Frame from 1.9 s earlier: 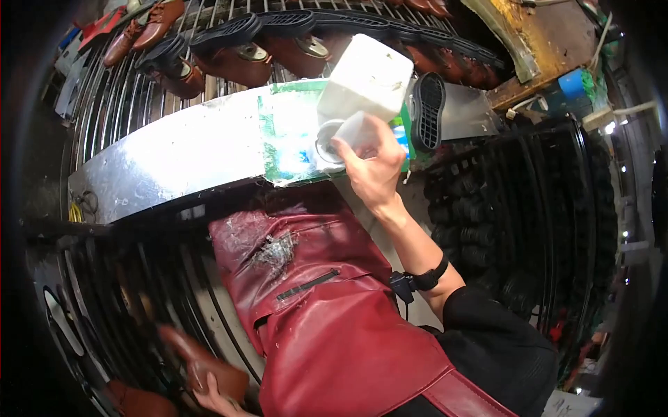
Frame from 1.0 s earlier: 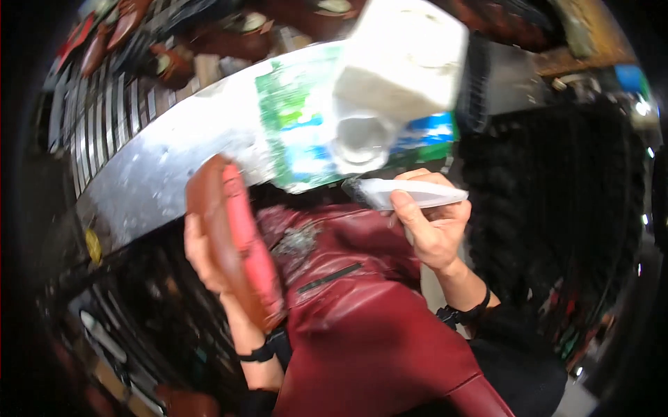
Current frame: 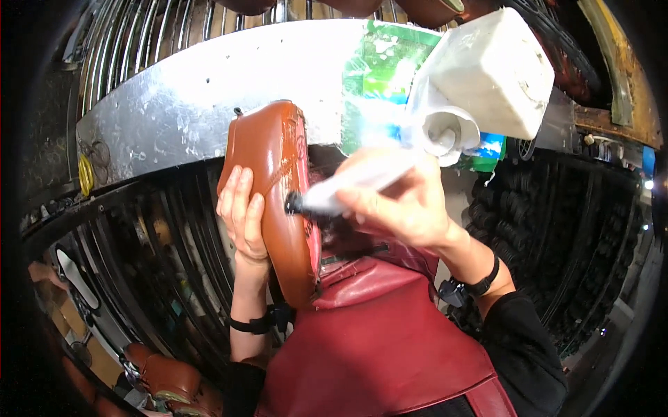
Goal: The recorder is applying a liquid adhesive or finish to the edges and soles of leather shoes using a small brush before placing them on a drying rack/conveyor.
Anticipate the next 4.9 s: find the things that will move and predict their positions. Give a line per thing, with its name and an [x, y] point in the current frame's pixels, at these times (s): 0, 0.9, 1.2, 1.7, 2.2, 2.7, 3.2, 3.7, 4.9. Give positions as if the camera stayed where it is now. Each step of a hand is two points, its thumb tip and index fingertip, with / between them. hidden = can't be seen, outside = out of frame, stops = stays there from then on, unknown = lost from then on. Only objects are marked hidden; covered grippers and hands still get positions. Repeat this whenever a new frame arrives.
white-handled brush: [350, 185] [424, 316] [476, 275] [435, 122] [464, 156] [463, 179] [388, 309] [421, 323] [421, 212]
brown leather shoe: [273, 198] [298, 182] [287, 133] [251, 43] [303, 177] [314, 207] [296, 193] [284, 175] [249, 159]
left hand: [274, 198]/[257, 191] [281, 168]/[256, 127] [277, 135]/[251, 69] [259, 116]/[228, 47] [271, 226]/[252, 174] [277, 252]/[262, 193] [255, 213]/[267, 172] [232, 182]/[256, 157] [192, 180]/[202, 145]
right hand: [344, 192]/[338, 182] [407, 324]/[406, 309] [461, 289]/[457, 256] [422, 131]/[421, 107] [470, 143]/[459, 151] [469, 170]/[456, 176] [374, 321]/[382, 310] [404, 330]/[408, 318] [436, 202]/[420, 185]

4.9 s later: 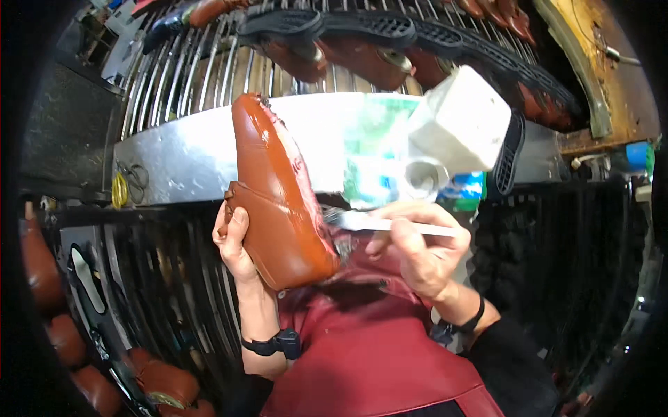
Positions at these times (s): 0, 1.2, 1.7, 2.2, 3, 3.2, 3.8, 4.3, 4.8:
white-handled brush: [386, 224] [409, 190] [451, 195] [432, 199] [355, 182] [363, 239] [395, 287] [425, 228] [449, 192]
brown leather shoe: [277, 198] [275, 74] stops
brown leather shoe: hidden [152, 366] [190, 338] [300, 244] [302, 242] [304, 239] [314, 241] [305, 183] [262, 159]
left hand: [237, 204]/[244, 184] [162, 373]/[146, 387] [182, 296]/[173, 281] [281, 240]/[274, 231] [290, 238]/[287, 231] [293, 234]/[287, 225] [308, 228]/[293, 201] [295, 195]/[287, 144] [250, 207]/[223, 155]
right hand: [395, 216]/[386, 208] [437, 182]/[420, 178] [452, 191]/[449, 187] [442, 193]/[431, 196] [350, 181]/[346, 182] [363, 243]/[356, 239] [384, 292]/[384, 280] [415, 244]/[412, 212] [446, 189]/[445, 184]

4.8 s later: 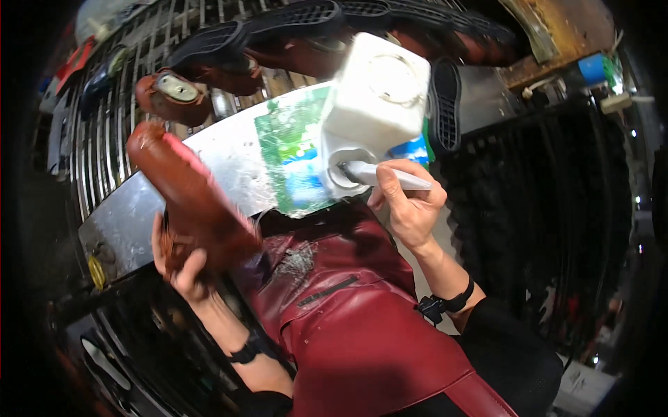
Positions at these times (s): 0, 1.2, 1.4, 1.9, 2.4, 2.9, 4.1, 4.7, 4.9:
white-handled brush: [382, 175] [349, 295] [344, 293] [337, 236] [279, 205] [320, 174] [369, 184] [273, 223] [245, 174]
brown leather shoe: [193, 203] [247, 238] [240, 240] [218, 232] [192, 214] [146, 134] [168, 118] stops
brown leather shoe: hidden hidden hidden hidden hidden hidden [193, 316] [246, 262] [245, 264]
left hand: [197, 254]/[160, 211] [215, 251]/[217, 228] [206, 247]/[213, 225] [242, 239]/[222, 222] [157, 223]/[155, 204] [137, 110]/[122, 125] [210, 337]/[187, 312] [244, 270]/[237, 266] [245, 272]/[237, 267]
right hand: [378, 173]/[377, 168] [335, 304]/[338, 295] [339, 302]/[328, 285] [328, 262]/[300, 238] [296, 185]/[288, 187] [336, 157]/[326, 165] [360, 180]/[360, 177] [268, 219]/[268, 218] [237, 170]/[242, 174]

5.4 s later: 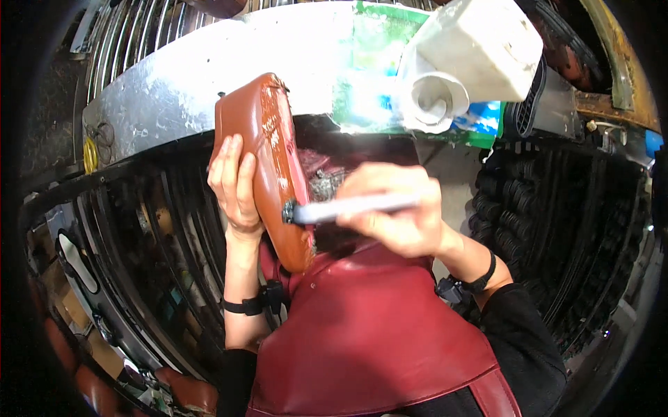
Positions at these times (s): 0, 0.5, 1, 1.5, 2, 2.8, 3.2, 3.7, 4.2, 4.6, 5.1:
white-handled brush: [350, 207] [381, 231] [417, 194] [473, 122] [436, 101] [393, 226] [446, 216] [447, 55] [356, 82] [381, 77] [388, 95]
brown leather shoe: [264, 167] [274, 166] [258, 115] [227, 74] [297, 178] [278, 152] [269, 131] [237, 115] [182, 59] [189, 10] outside
left hand: [262, 171]/[248, 154] [278, 162]/[251, 120] [259, 121]/[236, 56] [208, 125]/[187, 80] [261, 208]/[254, 165] [232, 148]/[245, 129] [223, 120]/[254, 98] [274, 133]/[251, 104] [141, 48]/[143, 44] outside [173, 355]/[164, 358]
right hand: [345, 222]/[339, 212] [371, 239]/[369, 228] [400, 217]/[398, 165] [468, 114]/[466, 111] [465, 93]/[449, 98] [383, 237]/[387, 224] [444, 241]/[422, 209] [447, 78]/[422, 35] [381, 74]/[360, 81] [404, 64]/[383, 74] [423, 78]/[405, 80]

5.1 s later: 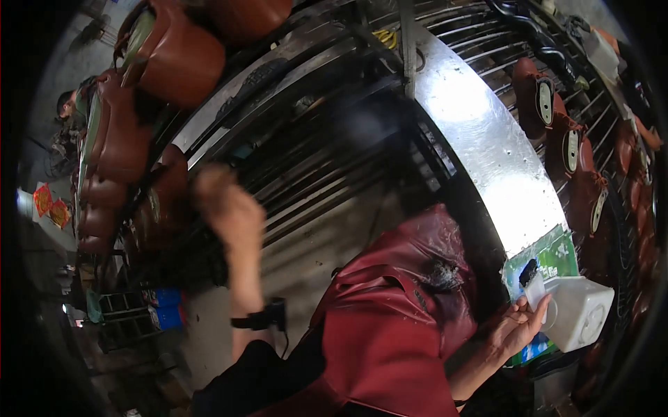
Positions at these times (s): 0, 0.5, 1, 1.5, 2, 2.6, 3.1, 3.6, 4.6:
white-handled brush: [533, 286] [533, 314] [531, 327] [517, 274] [522, 268] [503, 321] [546, 339] [541, 309] [489, 341]
brown leather shoe: [167, 193] [189, 202] [421, 186] [475, 241] [474, 245] [479, 256] [505, 239] [532, 171] [486, 251]
left hand: [238, 183]/[231, 172] [189, 210]/[197, 187] [425, 192]/[428, 162] [461, 235]/[468, 231] [465, 235]/[474, 230] [477, 247]/[496, 231] [504, 219]/[531, 203] [499, 187]/[522, 147] [480, 227]/[492, 221]
right hand: [552, 298]/[544, 289] [546, 325]/[543, 316] [537, 322]/[533, 319] [526, 273]/[520, 269] [527, 265]/[523, 261] [505, 320]/[502, 315] [534, 347]/[551, 330] [543, 309]/[543, 305] [488, 339]/[491, 335]

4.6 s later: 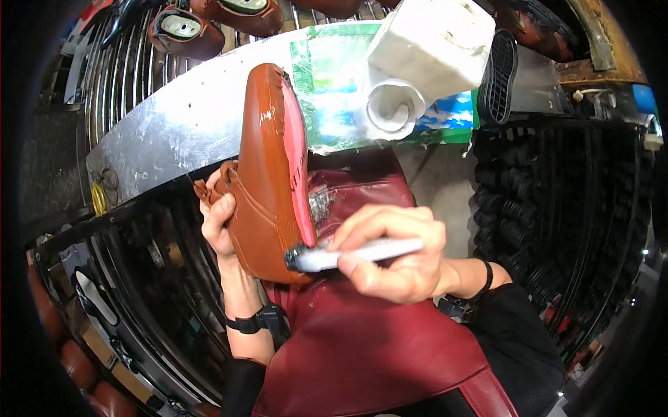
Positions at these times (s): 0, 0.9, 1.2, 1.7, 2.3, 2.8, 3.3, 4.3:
white-handled brush: [353, 253] [375, 212] [321, 77] [333, 87] [360, 86] [359, 108] [413, 118] [285, 97]
brown leather shoe: [266, 179] [242, 166] [249, 160] [151, 101] [157, 50] stops
brown leather shoe: hidden hidden hidden hidden outside outside [198, 272] [239, 176]
left hand: [223, 198]/[235, 163] [235, 179]/[230, 156] [226, 176]/[227, 152] [122, 101]/[121, 98] [132, 123]/[118, 137] [235, 404]/[224, 407] [183, 307]/[171, 287] [251, 201]/[245, 198]
right hand: [346, 258]/[347, 246] [374, 234]/[333, 211] [311, 79]/[303, 66] [336, 88]/[343, 78] [389, 76]/[381, 67] [390, 90]/[379, 88] [409, 112]/[411, 108] [279, 87]/[281, 98]

